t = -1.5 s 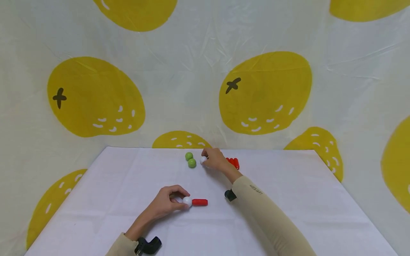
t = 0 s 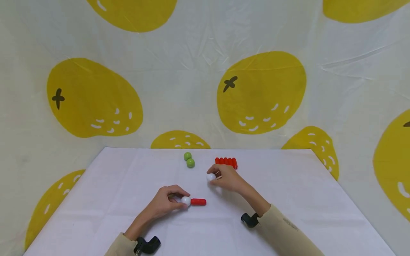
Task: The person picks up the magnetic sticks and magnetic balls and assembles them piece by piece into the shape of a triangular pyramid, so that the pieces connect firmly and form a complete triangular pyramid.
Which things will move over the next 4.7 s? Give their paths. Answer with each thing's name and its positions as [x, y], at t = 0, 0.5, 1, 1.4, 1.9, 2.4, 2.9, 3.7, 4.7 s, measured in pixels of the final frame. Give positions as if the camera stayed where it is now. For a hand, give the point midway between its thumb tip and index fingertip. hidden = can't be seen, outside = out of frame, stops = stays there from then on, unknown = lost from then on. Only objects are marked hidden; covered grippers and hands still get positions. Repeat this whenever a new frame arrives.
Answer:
white magnetic ball: [211, 178] [216, 190] [215, 197] [211, 199] stops
right hand: [212, 179] [217, 192] [216, 198] [213, 200] [213, 200] [212, 200] [212, 199] [218, 190] [238, 161]

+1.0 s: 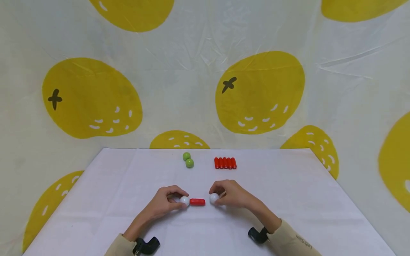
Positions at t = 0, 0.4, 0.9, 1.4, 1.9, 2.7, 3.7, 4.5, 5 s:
right hand: [215, 200] [212, 201] [212, 202] [211, 202] [211, 200] [217, 192] [237, 161] stops

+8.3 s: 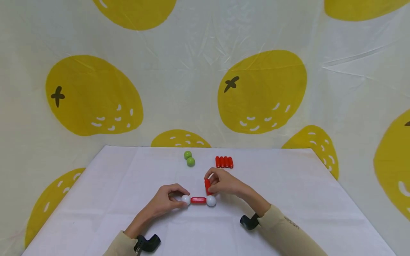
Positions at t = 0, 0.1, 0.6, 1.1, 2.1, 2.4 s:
right hand: [211, 186] [211, 186] [210, 188] [209, 189] [203, 167] [197, 166]

